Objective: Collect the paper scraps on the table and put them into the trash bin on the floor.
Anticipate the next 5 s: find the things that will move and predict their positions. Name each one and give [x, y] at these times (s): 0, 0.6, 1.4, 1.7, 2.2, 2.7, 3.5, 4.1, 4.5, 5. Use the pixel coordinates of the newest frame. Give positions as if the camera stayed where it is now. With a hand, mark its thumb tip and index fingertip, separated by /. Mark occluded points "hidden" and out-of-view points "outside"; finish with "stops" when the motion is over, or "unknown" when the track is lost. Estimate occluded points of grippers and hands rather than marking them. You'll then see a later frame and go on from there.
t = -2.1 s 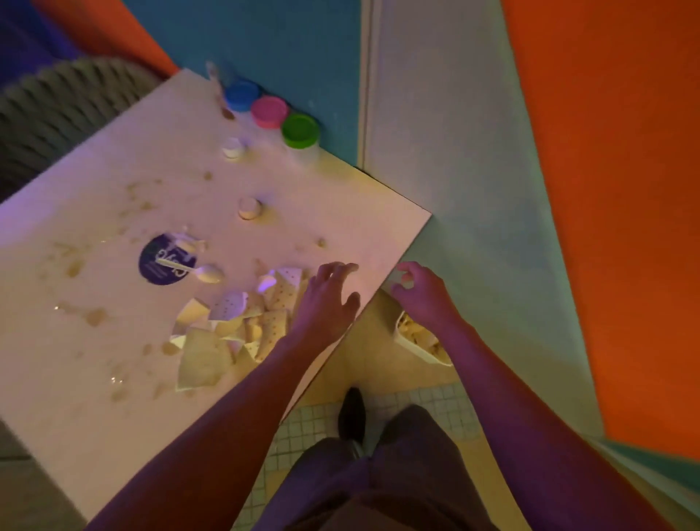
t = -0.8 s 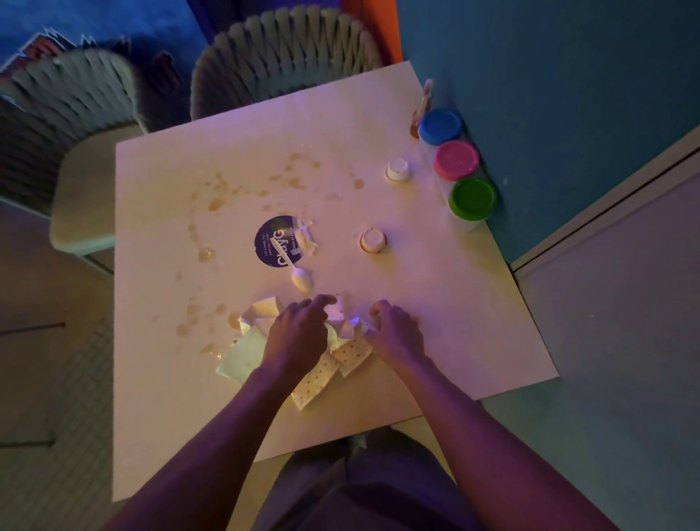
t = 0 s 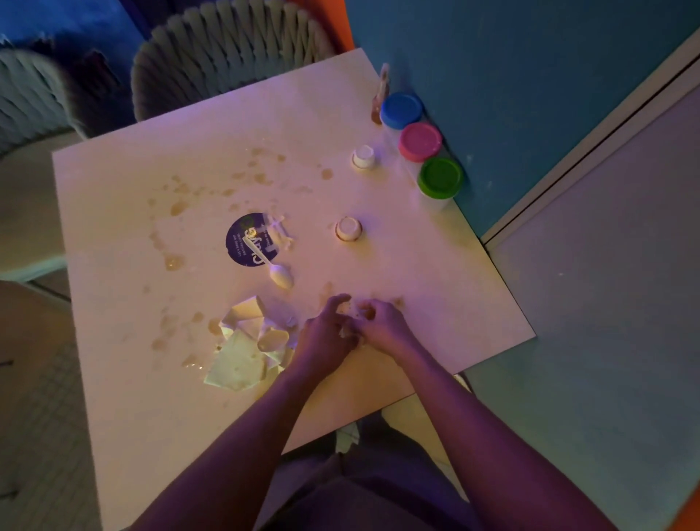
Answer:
crumpled polka-dot paper: [355, 311] [342, 325] [337, 332] [334, 331] [323, 323] [328, 324] [409, 346] [496, 452] outside outside
flat pale paper scrap: [236, 362] [236, 362] [246, 358] [246, 356] [235, 344] [250, 349] [260, 343] [326, 351] [466, 451] [498, 523]
left hand: [353, 340]/[351, 299] [319, 337]/[334, 303] [249, 354]/[226, 306] [249, 342]/[227, 297] [234, 331]/[229, 284] [258, 338]/[268, 296] [273, 340]/[282, 308] [324, 363]/[326, 351] [469, 454]/[477, 436] [524, 530]/[528, 504]
right hand: [347, 320]/[359, 302] [338, 333]/[356, 305] [329, 335]/[354, 314] [324, 333]/[343, 314] [315, 322]/[328, 306] [317, 319]/[335, 307] [410, 338]/[424, 334] [495, 446]/[502, 441] outside outside

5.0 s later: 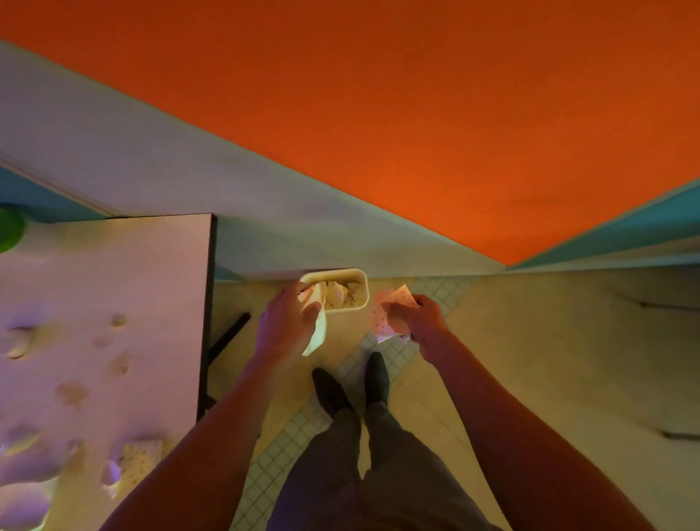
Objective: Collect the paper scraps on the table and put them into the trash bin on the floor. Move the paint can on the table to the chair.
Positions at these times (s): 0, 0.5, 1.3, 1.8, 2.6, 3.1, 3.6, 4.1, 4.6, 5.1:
crumpled polka-dot paper: [392, 312] [367, 300] [343, 286] [341, 284] [335, 295] [335, 295] [335, 295] [335, 295] [335, 295] hidden
flat pale paper scrap: [314, 317] [318, 304] [327, 291] [331, 291] [318, 297] [318, 297] [318, 297] [318, 297] [318, 297] hidden
left hand: [317, 301]/[308, 288] [318, 298]/[312, 288] [325, 295]/[322, 283] [332, 293]/[326, 280] [305, 301]/[300, 277] [261, 296]/[250, 263] [191, 288]/[170, 253] [159, 327]/[132, 294] [157, 403]/[126, 383] [141, 468]/[88, 462]
right hand: [385, 308]/[392, 307] [360, 294]/[374, 290] [337, 288]/[344, 285] [335, 285]/[345, 278] [322, 288]/[328, 276] [285, 284]/[291, 262] [220, 262]/[228, 237] [189, 282]/[190, 256] [181, 331]/[177, 310] [119, 419]/[113, 396]

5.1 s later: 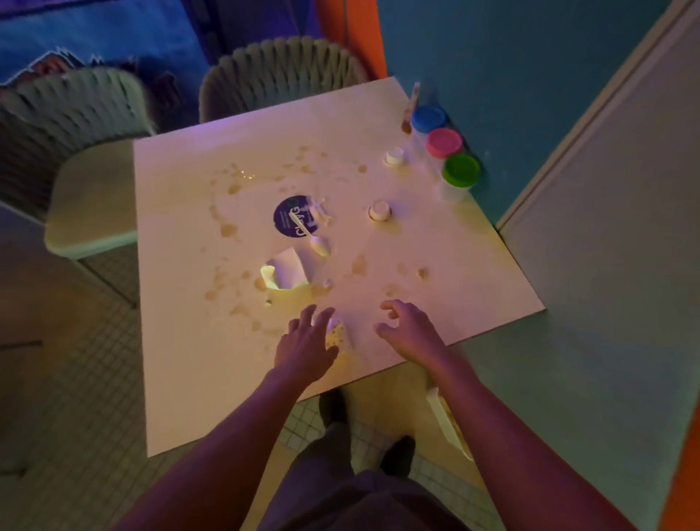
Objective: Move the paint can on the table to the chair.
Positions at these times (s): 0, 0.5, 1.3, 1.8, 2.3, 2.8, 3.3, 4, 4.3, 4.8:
flattened polka-dot paper cup: [337, 334] [335, 326] [286, 262] [289, 265] [288, 267] [295, 258] [293, 255] [313, 253] [312, 240] [311, 214]
torn white paper cup: [284, 270] [284, 270] [294, 276] [297, 282] [296, 287] [303, 282] [303, 279] [323, 275] [321, 262] hidden
tiny paper scrap: [327, 284] [327, 284] [325, 276] [367, 259] [410, 246] hidden hidden hidden hidden hidden
tiny brownish paper scrap: [421, 273] [421, 273] [421, 273] [421, 273] [421, 269] [420, 265] [419, 257] hidden hidden hidden
left hand: [336, 349]/[331, 308] [326, 327]/[330, 305] [275, 261]/[268, 254] [288, 261]/[272, 253] [301, 255]/[277, 264] [310, 247]/[297, 254] [305, 246]/[290, 248] [325, 245]/[311, 244] [321, 235]/[311, 231] [324, 211]/[311, 206]
right hand: [375, 323]/[382, 305] [347, 299]/[354, 283] [325, 274]/[324, 277] [362, 262]/[354, 255] [406, 245]/[399, 247] [419, 272]/[417, 265] [408, 264]/[407, 265] [382, 191]/[389, 199] [368, 210]/[379, 197] [383, 148]/[392, 155]

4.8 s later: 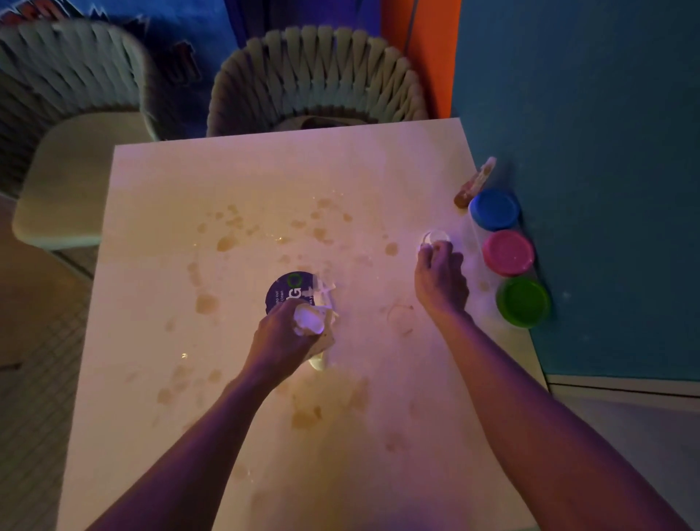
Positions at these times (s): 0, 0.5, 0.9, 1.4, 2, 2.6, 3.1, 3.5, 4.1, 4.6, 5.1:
flattened polka-dot paper cup: [313, 325] [319, 310] [323, 309] [293, 312] [261, 363] [261, 362] [287, 340] [291, 337] [294, 342] [311, 351] [361, 383]
torn white paper cup: hidden hidden hidden hidden [264, 395] [255, 399] [269, 379] [271, 374] [279, 382] [298, 393] [347, 422]
small white cup: [435, 241] [433, 227] [431, 233] [384, 261] [307, 321] [309, 318] [317, 343] [320, 336] [328, 336] [350, 347] [403, 372]
white plastic spoon: [316, 357] [316, 357] [316, 357] [316, 357] [316, 357] [316, 357] [310, 352] [315, 353] [322, 359] [341, 368] [386, 393]
left hand: [329, 329]/[315, 314] [339, 314]/[323, 297] [340, 314]/[326, 296] [309, 313]/[298, 300] [271, 364]/[262, 350] [275, 360]/[265, 352] [293, 354]/[296, 314] [295, 351]/[299, 308] [306, 357]/[313, 320] [322, 367]/[321, 327] [369, 397]/[367, 356]
right hand: [427, 246]/[436, 251] [429, 228]/[437, 222] [418, 233]/[440, 226] [370, 266]/[383, 253] [291, 334]/[308, 312] [287, 328]/[304, 319] [299, 323]/[302, 324] [303, 319]/[310, 332] [315, 322]/[320, 332] [342, 330]/[344, 341] [399, 357]/[397, 365]

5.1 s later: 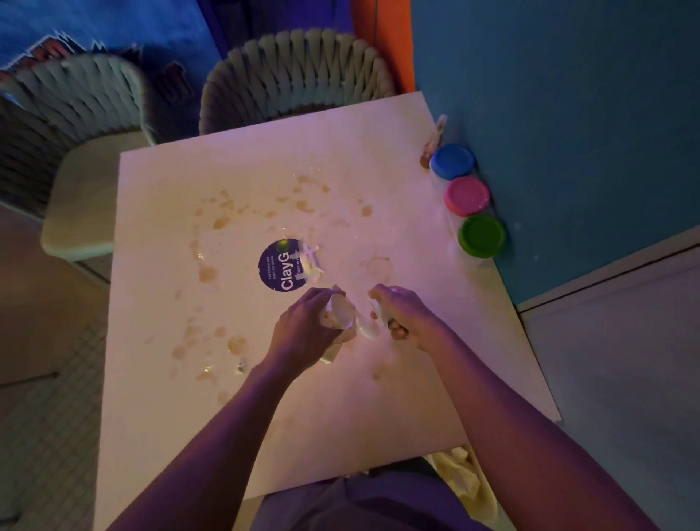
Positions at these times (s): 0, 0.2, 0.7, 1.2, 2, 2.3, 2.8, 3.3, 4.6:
flattened polka-dot paper cup: [340, 317] [350, 331] [382, 413] outside outside outside [470, 483] [459, 469] [457, 481]
torn white paper cup: [330, 350] [339, 366] [353, 440] outside outside outside hidden hidden hidden
small white cup: [382, 312] [402, 326] [439, 428] outside hidden hidden hidden hidden hidden
white plastic spoon: [362, 323] [374, 341] [398, 431] outside outside outside [468, 493] [471, 461] hidden
left hand: [348, 329]/[343, 295] [354, 345]/[358, 309] [374, 430]/[398, 389] outside/[506, 528] outside outside [464, 487]/[475, 477] [452, 478]/[472, 463] outside/[492, 507]
right hand: [374, 295]/[374, 305] [392, 311]/[391, 317] [432, 406]/[438, 406] outside outside outside [487, 502]/[488, 505] [472, 476]/[476, 480] outside

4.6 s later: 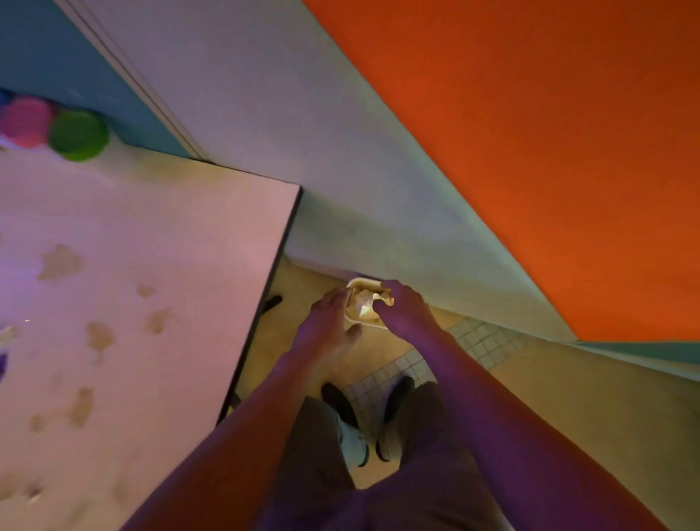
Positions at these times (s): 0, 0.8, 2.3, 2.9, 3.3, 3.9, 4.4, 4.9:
tiny white paper wad: [33, 493] [33, 493] [33, 493] [33, 493] [33, 493] [33, 493] [42, 494] [47, 488]
left hand: [360, 324]/[348, 287] [170, 288]/[148, 247] [63, 151]/[44, 147] [47, 212]/[43, 205] [34, 328]/[30, 317] [7, 500]/[3, 484] [14, 513]/[30, 505] [30, 486]/[39, 477]
right hand: [375, 302]/[382, 286] [223, 261]/[232, 236] [114, 151]/[127, 139] [118, 173]/[133, 163] [83, 275]/[90, 266] [61, 426]/[47, 401] [82, 454]/[49, 412] [81, 452]/[52, 410]

